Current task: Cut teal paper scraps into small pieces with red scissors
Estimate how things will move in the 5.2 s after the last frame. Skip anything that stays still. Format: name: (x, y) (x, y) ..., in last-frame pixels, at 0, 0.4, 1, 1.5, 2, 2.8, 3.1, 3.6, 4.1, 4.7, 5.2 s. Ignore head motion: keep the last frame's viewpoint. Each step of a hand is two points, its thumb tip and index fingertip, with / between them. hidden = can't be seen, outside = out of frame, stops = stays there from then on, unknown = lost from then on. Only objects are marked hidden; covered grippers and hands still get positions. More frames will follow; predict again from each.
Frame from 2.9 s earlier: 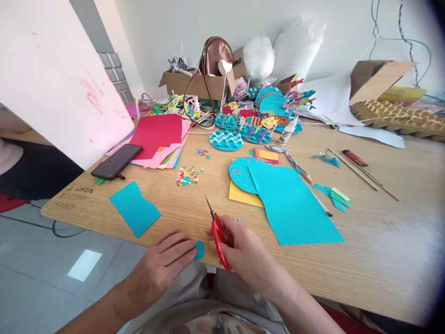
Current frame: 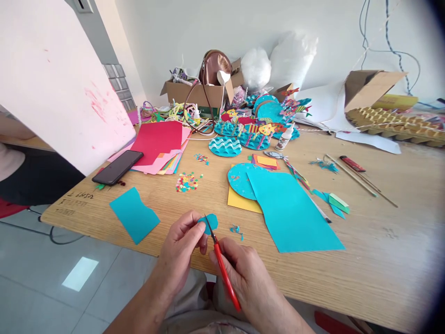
red-handled scissors: (221, 261) (234, 254) (262, 248) (255, 246) (248, 240) (247, 248) (235, 270) (233, 264) (226, 255) (244, 243) (249, 255)
small teal paper piece: (207, 223) (196, 219) (194, 215) (194, 215) (194, 215) hidden hidden hidden hidden hidden (194, 217)
small teal paper offcut: hidden (218, 238) (222, 239) (224, 237) (219, 230) (219, 220) (215, 215) (218, 220) (214, 215) stops
left hand: (208, 223)/(207, 234) (199, 220)/(197, 229) (217, 239)/(228, 238) (218, 232)/(217, 239) (215, 227)/(223, 231) (218, 222)/(217, 233) (215, 217)/(216, 228) (222, 224)/(221, 232) (217, 218)/(217, 226) (207, 213)/(210, 215) (191, 220)/(195, 217)
right hand: (209, 247)/(219, 271) (218, 237)/(225, 264) (247, 231)/(245, 254) (236, 242)/(245, 249) (242, 240)/(239, 237) (230, 244)/(241, 248) (225, 262)/(238, 275) (221, 247)/(229, 267) (217, 242)/(220, 262) (233, 226)/(235, 248) (234, 239)/(243, 261)

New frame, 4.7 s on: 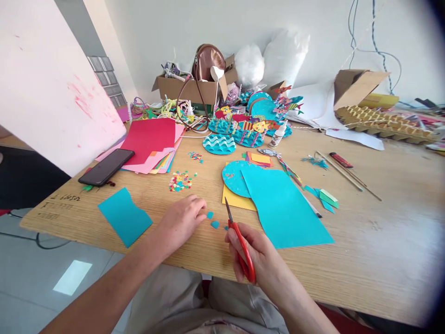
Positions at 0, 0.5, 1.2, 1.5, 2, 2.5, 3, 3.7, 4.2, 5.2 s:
red-handled scissors: (239, 242) (244, 254) (241, 252) (235, 255) (232, 249) (229, 227) (237, 221) (231, 272) (229, 264) (217, 256)
small teal paper piece: hidden (188, 216) (182, 233) (180, 233) (186, 228) (208, 232) (214, 223) (210, 216) (214, 220) (197, 221)
left hand: (202, 212)/(204, 214) (185, 219)/(189, 217) (182, 220)/(187, 220) (176, 236)/(182, 233) (184, 228)/(189, 233) (201, 230)/(213, 238) (214, 227)/(216, 236) (207, 215)/(210, 228) (213, 221)/(215, 234) (199, 220)/(199, 232)
right hand: (227, 226)/(230, 248) (229, 239)/(238, 260) (226, 238)/(235, 259) (221, 244)/(231, 264) (214, 249)/(224, 253) (208, 228)/(219, 226) (216, 220)/(227, 219) (218, 257)/(233, 277) (217, 247)/(227, 271) (205, 243)/(208, 266)

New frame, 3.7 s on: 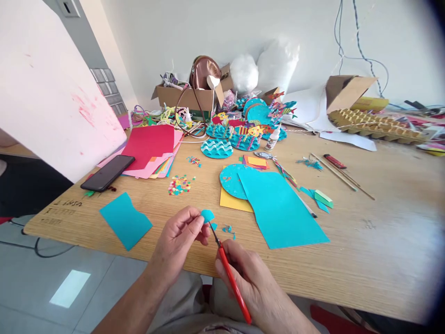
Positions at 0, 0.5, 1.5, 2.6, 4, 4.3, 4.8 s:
red-handled scissors: (228, 270) (226, 263) (215, 256) (246, 218) (265, 228) (259, 224) (254, 215)
small teal paper piece: (207, 216) (210, 221) (196, 222) (202, 223) hidden (192, 222) (228, 218)
small teal paper offcut: (209, 217) (209, 217) (209, 217) (209, 217) (197, 211) stops
left hand: (204, 216)/(207, 229) (210, 222)/(212, 234) (197, 222)/(197, 233) (200, 225)/(201, 233) (196, 244)/(208, 224) (190, 222)/(195, 228) (227, 219)/(227, 231)
right hand: (215, 257)/(229, 275) (214, 246)/(224, 270) (203, 244)/(206, 266) (227, 223)/(232, 215) (246, 228)/(249, 223) (239, 228)/(245, 220) (233, 215)/(242, 214)

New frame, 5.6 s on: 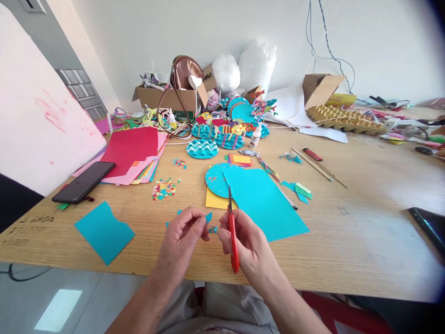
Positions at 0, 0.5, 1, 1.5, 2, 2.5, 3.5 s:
red-handled scissors: (233, 235) (226, 260) (226, 259) (225, 269) (219, 279) (219, 280) (219, 268)
small teal paper piece: (209, 217) (210, 216) (212, 218) (207, 226) (198, 236) (198, 237) (189, 236)
left hand: (207, 218)/(210, 228) (208, 216)/(213, 226) (210, 219)/(215, 229) (207, 225)/(210, 237) (198, 236)/(199, 248) (197, 236)/(198, 250) (199, 231)/(194, 239)
right hand: (216, 230)/(221, 231) (216, 245)/(223, 260) (216, 246)/(224, 263) (215, 254)/(225, 272) (207, 264)/(220, 284) (207, 266)/(219, 287) (214, 255)/(222, 273)

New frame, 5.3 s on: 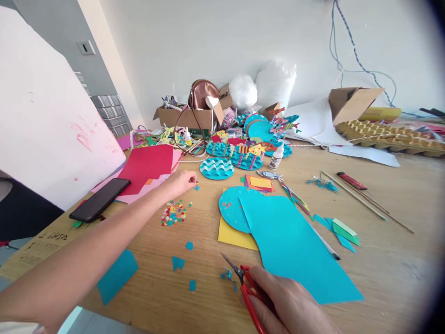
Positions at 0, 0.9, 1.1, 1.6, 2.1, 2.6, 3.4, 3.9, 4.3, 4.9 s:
red-handled scissors: (248, 290) (256, 322) (256, 313) (230, 278) (241, 271) (250, 288) (244, 330) (244, 330) outside outside
small teal paper piece: (193, 286) hidden hidden hidden (221, 282) (219, 275) (230, 279) (231, 278) (232, 284) (228, 286)
left hand: (198, 185)/(197, 184) (189, 282)/(190, 290) (187, 277)/(191, 288) (212, 276)/(213, 275) (218, 275)/(220, 275) (223, 272)/(222, 287) (227, 274)/(234, 292) (229, 275)/(234, 295) (230, 280)/(232, 302) (226, 282)/(227, 300)
right hand: (250, 289)/(247, 301) (250, 309)/outside (245, 302)/(248, 317) (222, 285)/(218, 278) (227, 276)/(228, 270) (229, 285)/(236, 284) (238, 313)/(244, 329) (238, 312)/outside (241, 320)/outside (243, 325)/outside

